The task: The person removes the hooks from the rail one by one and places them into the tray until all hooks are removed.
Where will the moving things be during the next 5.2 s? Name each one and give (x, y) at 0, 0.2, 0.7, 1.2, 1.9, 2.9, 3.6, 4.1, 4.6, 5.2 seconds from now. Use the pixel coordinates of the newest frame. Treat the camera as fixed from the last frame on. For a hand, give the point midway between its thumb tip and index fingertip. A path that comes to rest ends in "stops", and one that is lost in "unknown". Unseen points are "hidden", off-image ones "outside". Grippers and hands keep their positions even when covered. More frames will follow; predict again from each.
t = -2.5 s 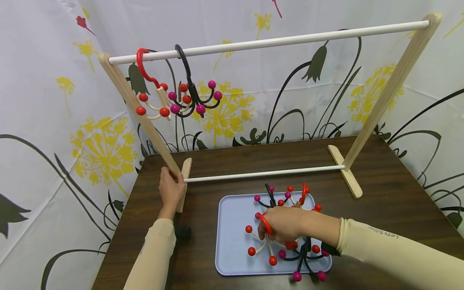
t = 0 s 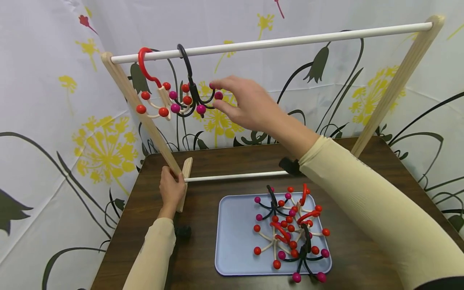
black multi-arm hanger with magenta balls: (194, 90) (194, 90) (192, 93) (204, 92) (232, 84) (237, 196) (245, 211) stops
right hand: (204, 96) (194, 91) (182, 92) (195, 95) (221, 85) (225, 197) (232, 209) (239, 212) (242, 203) (218, 161)

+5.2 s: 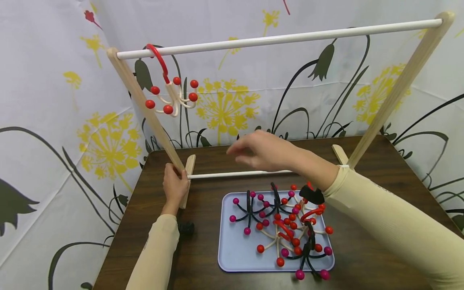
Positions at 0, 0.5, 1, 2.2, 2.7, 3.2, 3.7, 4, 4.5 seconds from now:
cream multi-arm hanger with red hook and red balls: (170, 89) (170, 89) (180, 87) (209, 77) (224, 93) (244, 185) (242, 241) (241, 245) (242, 245)
right hand: (223, 158) (166, 114) (173, 93) (198, 82) (213, 101) (233, 187) (229, 242) (229, 246) (231, 243)

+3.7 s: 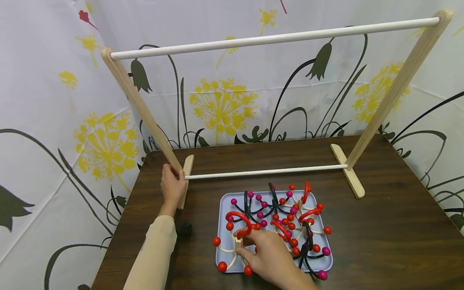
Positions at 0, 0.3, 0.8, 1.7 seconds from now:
right hand: (227, 243) (226, 248) (229, 244) (241, 249)

